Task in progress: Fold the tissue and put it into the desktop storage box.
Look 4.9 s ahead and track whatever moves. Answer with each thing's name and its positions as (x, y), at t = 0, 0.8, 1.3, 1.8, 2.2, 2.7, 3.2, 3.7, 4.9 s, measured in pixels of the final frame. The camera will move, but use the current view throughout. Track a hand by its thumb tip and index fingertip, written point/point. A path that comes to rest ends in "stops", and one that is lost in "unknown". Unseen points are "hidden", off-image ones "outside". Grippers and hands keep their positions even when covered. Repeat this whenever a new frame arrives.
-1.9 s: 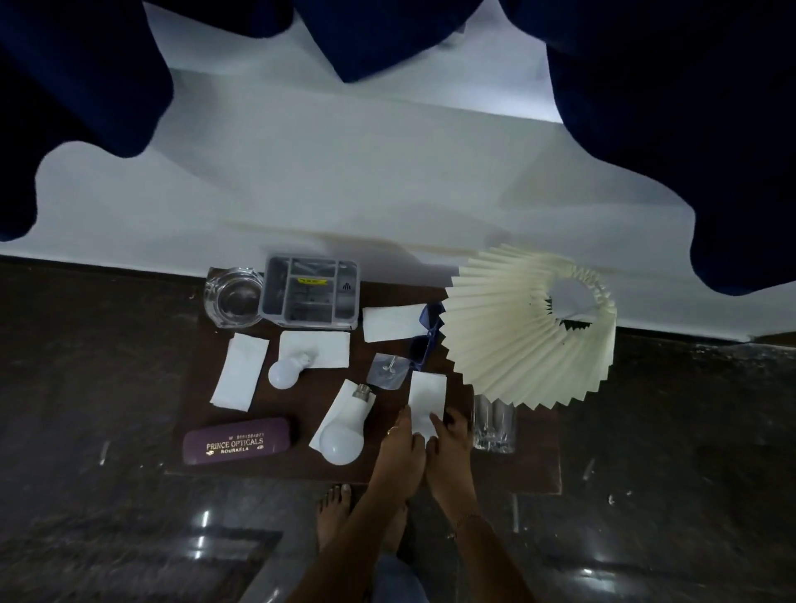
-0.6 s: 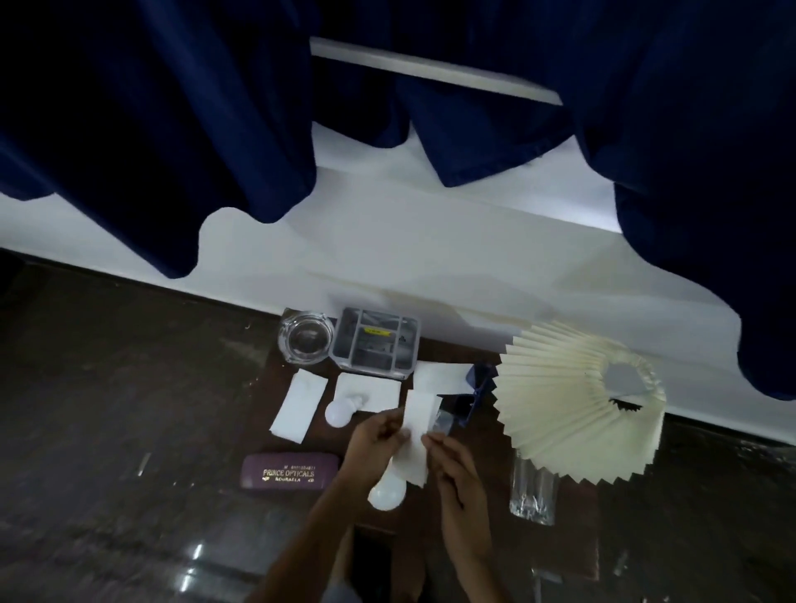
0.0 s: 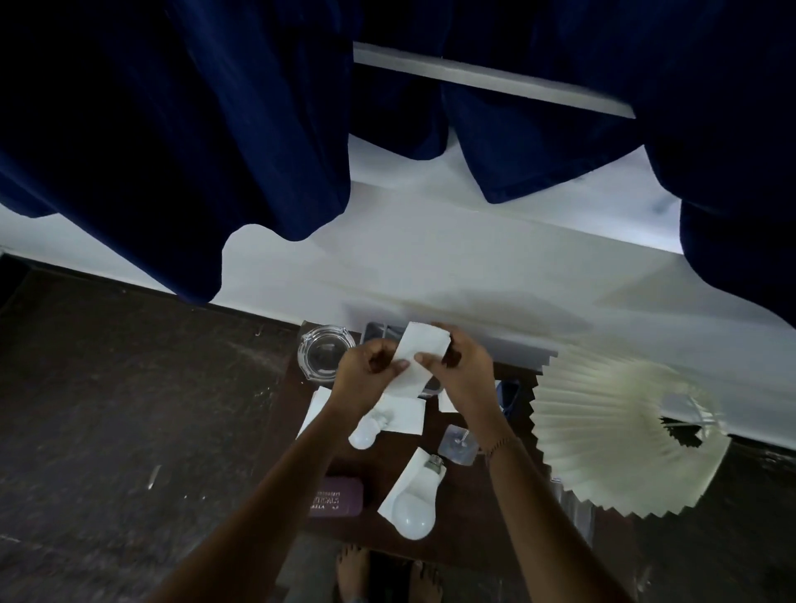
white folded tissue: (418, 354) (408, 326) (408, 317) (410, 328) stops
white folded tissue: (315, 408) (315, 408) (315, 408) (315, 408) (315, 408) (317, 424) (318, 425) (319, 393) (376, 330)
left hand: (403, 364)/(403, 358) (395, 309)/(394, 309) (394, 310)/(390, 313) (371, 322)/(374, 305) (291, 401)/(298, 391) (306, 435)/(294, 414) (302, 429)/(301, 423) (310, 399)/(312, 394) (358, 337)/(382, 337)
right hand: (416, 354)/(428, 328) (417, 321)/(410, 302) (419, 325)/(422, 301) (430, 340)/(426, 316) (340, 397)/(324, 391) (337, 405)/(331, 394) (337, 410)/(328, 405) (343, 401)/(321, 382) (393, 309)/(366, 329)

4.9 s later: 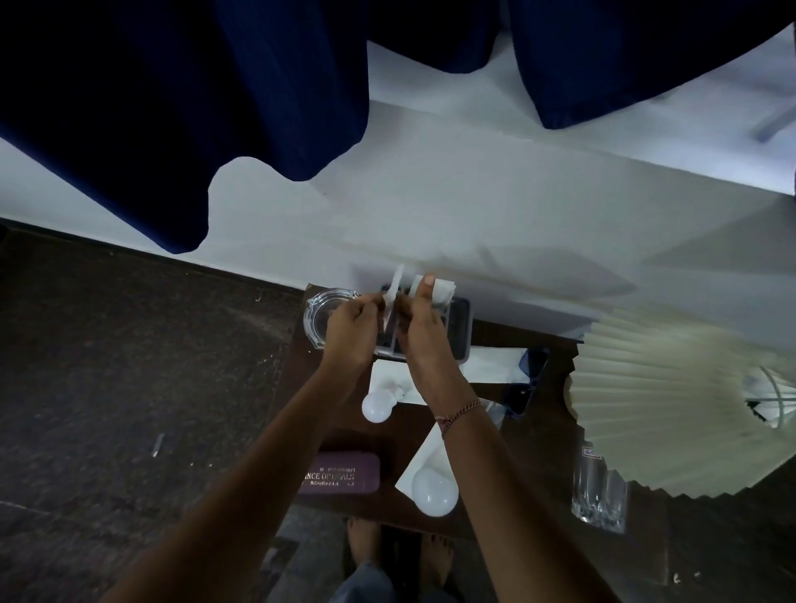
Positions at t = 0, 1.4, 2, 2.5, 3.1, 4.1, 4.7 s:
white folded tissue: (393, 293) (392, 325) stops
white folded tissue: (396, 380) (409, 382) (411, 382) (412, 371) (454, 313) (424, 310) (421, 324)
left hand: (374, 302)/(402, 301) (371, 387)/(382, 377) (374, 388)/(383, 375) (395, 387)/(382, 355) (440, 309)/(431, 295) (410, 308)/(413, 299) (409, 322)/(413, 305)
right hand: (418, 268)/(382, 293) (434, 385)/(435, 372) (446, 402)/(437, 382) (461, 391)/(450, 371) (469, 336)/(496, 296) (436, 316)/(437, 304) (443, 334)/(439, 313)

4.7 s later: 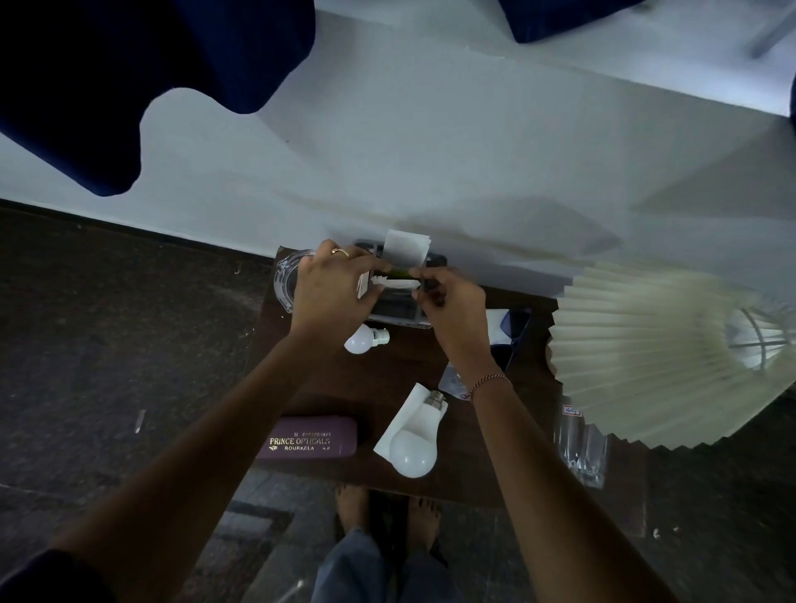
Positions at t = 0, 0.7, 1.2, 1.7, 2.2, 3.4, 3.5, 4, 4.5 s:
white folded tissue: (400, 420) (400, 420) (400, 420) (400, 420) (400, 420) (419, 382) (424, 359) (478, 281) (455, 271)
large white light bulb: (415, 443) (415, 443) (434, 454) (494, 454) (501, 443) stops
left hand: (381, 278)/(386, 261) (384, 428)/(399, 409) (401, 448)/(413, 430) (464, 450)/(471, 428) (471, 435)/(472, 406) (408, 390)/(402, 384) (415, 372)/(410, 360) (440, 306)/(454, 278) (439, 295)/(439, 263)
right hand: (418, 292)/(414, 270) (451, 433)/(449, 418) (445, 446)/(450, 433) (503, 448)/(506, 434) (511, 433)/(508, 424) (452, 387)/(449, 384) (457, 364)/(445, 367) (464, 289)/(473, 272) (448, 282)/(452, 267)

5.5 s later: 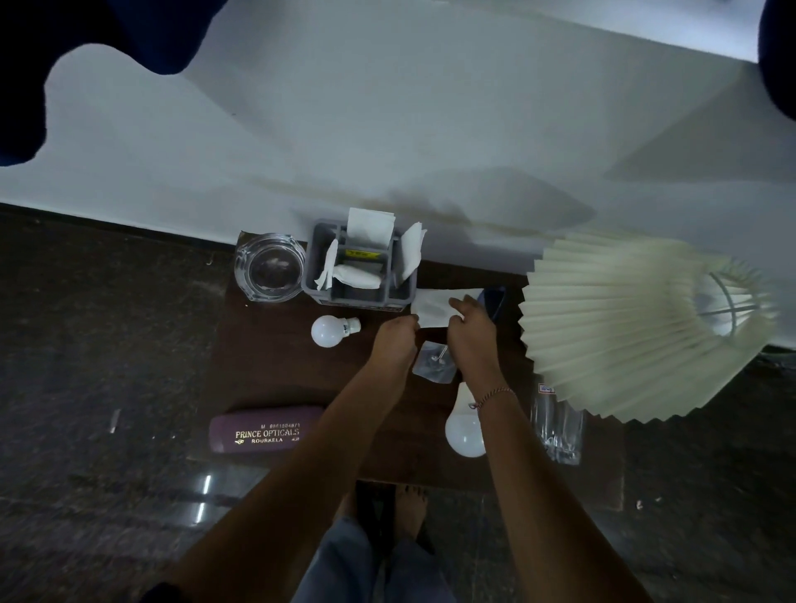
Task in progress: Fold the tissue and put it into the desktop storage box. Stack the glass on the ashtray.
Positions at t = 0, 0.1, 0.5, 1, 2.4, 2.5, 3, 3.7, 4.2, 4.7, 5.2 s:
white folded tissue: (439, 307) (440, 307) (444, 306) (433, 317) (381, 268) (379, 268) (364, 291) (356, 308) stops
left hand: (415, 326)/(432, 329) (413, 325)/(423, 324) (429, 317)/(429, 321) (415, 322)/(414, 326) (317, 261)/(335, 260) (315, 256)/(333, 256) (307, 251)/(321, 245) (276, 259)/(281, 255) (302, 296)/(305, 287) (298, 295)/(303, 290) (287, 329)/(291, 318)
right hand: (457, 320)/(452, 299) (453, 320)/(450, 301) (450, 328)/(447, 309) (455, 322)/(448, 304) (382, 268)/(372, 257) (375, 265)/(365, 256) (364, 294)/(356, 276) (449, 273)/(455, 266) (416, 286)/(421, 285) (408, 300)/(414, 296) (429, 339)/(440, 331)

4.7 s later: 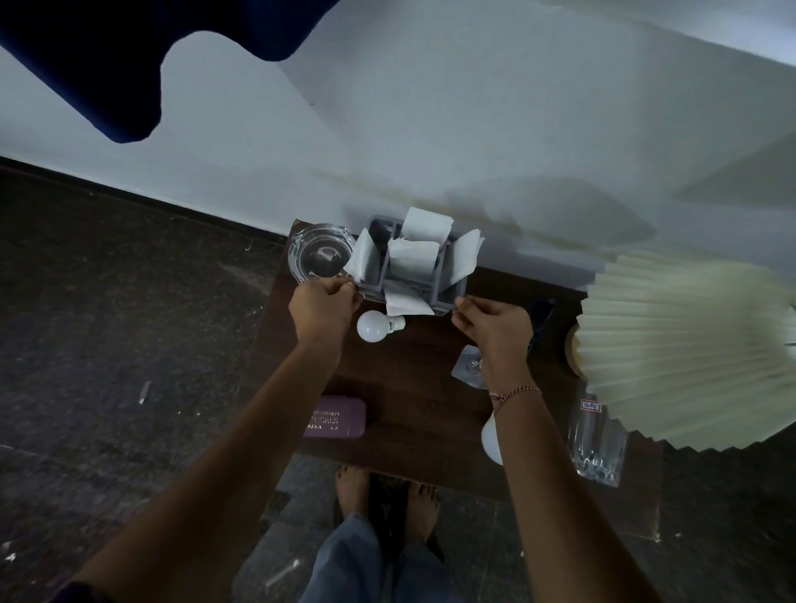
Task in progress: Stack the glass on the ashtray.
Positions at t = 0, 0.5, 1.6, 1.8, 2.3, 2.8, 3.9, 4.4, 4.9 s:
clear drinking glass: (597, 441) (597, 441) (609, 452) (606, 453) (614, 495) (483, 483) (299, 215) (319, 232) (319, 238)
left hand: (349, 287)/(354, 282) (338, 318)/(342, 308) (579, 428)/(583, 429) (588, 435)/(588, 430) (598, 497)/(592, 489) (460, 471)/(450, 488) (263, 205)/(271, 229) (294, 231)/(290, 230) (297, 247)/(295, 248)
right hand: (457, 302)/(461, 299) (479, 342)/(488, 336) (634, 434)/(634, 446) (621, 430)/(620, 446) (636, 500)/(624, 492) (492, 488)/(489, 490) (318, 208)/(326, 206) (336, 222)/(342, 212) (342, 214)/(339, 213)

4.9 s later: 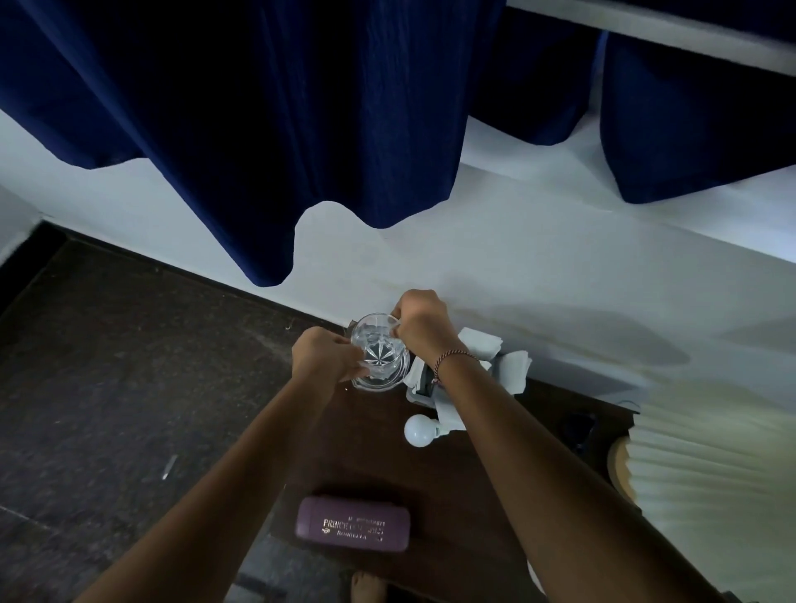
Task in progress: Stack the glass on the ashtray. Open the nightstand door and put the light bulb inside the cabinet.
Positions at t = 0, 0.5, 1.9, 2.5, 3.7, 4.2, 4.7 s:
left hand: (362, 357)/(359, 357) (336, 336)/(340, 366) outside outside outside outside outside
right hand: (402, 327)/(398, 325) (409, 324)/(406, 306) outside outside outside outside outside

